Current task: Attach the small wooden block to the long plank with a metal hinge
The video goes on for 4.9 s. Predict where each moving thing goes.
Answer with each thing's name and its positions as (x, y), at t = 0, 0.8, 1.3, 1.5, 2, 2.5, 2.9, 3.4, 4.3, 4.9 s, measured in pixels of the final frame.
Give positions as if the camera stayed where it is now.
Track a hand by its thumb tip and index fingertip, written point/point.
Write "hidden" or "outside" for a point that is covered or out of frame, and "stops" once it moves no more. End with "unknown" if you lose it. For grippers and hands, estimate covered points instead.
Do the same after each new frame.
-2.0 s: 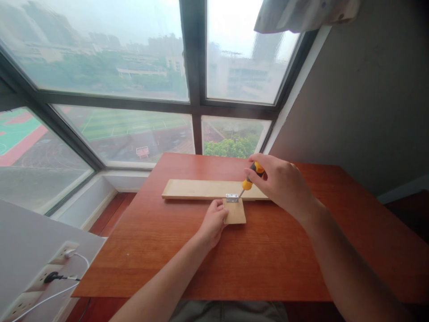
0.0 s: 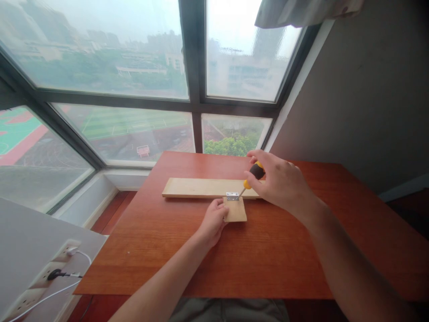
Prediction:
yellow and black screwdriver: (251, 180) (250, 180) (249, 179) (249, 178) (251, 180) (247, 179) (247, 180) (242, 181) stops
right hand: (251, 172)/(248, 158) (253, 175)/(244, 160) (255, 175)/(246, 159) (248, 172)/(247, 161) (251, 172)/(251, 166) (253, 175)/(250, 168) (252, 174)/(251, 168) (245, 176)/(240, 170) (243, 176)/(235, 160) (242, 177)/(235, 161)

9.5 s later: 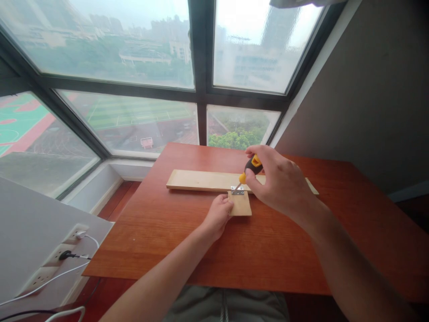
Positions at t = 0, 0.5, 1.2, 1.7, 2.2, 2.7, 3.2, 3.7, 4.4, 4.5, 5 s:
right hand: (251, 170)/(246, 155) (253, 172)/(247, 158) (252, 172)/(246, 157) (250, 173)/(244, 159) (248, 172)/(244, 159) (248, 173)/(244, 160) (252, 174)/(245, 158) (247, 171)/(247, 164) (246, 172)/(246, 159) (247, 170)/(247, 159) (250, 176)/(242, 158)

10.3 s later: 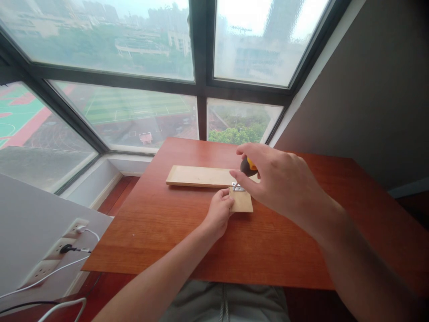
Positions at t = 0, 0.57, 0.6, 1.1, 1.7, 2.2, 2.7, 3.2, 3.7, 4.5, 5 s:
yellow and black screwdriver: (245, 170) (245, 174) (245, 174) (247, 169) (246, 165) (246, 162) (245, 162) (243, 162) (246, 162) (247, 157) (249, 158)
right hand: (243, 169)/(239, 157) (246, 164)/(243, 156) (248, 165)/(242, 155) (251, 157)/(246, 146) (249, 155)/(245, 144) (247, 149)/(249, 144) (247, 150)/(247, 143) (246, 152)/(245, 142) (248, 152)/(247, 142) (251, 151)/(247, 141) (252, 150)/(249, 141)

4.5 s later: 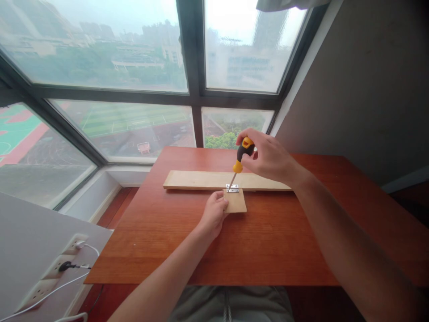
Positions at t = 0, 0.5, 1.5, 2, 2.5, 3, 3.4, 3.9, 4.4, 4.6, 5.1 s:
yellow and black screwdriver: (240, 162) (242, 163) (247, 159) (268, 191) (270, 191) (261, 183) hidden hidden hidden hidden (265, 199)
small metal screw: hidden hidden (228, 191) (228, 191) (228, 191) (228, 190) (228, 190) (228, 190) (229, 190) (229, 190) (256, 205)
right hand: (243, 156)/(239, 147) (244, 155)/(241, 146) (254, 150)/(249, 137) (226, 181)/(235, 187) (232, 190)/(232, 192) (233, 191)/(231, 195) (231, 190)/(231, 191) (233, 190)/(231, 191) (232, 191)/(231, 193) (234, 189)/(230, 191) (263, 201)/(259, 206)

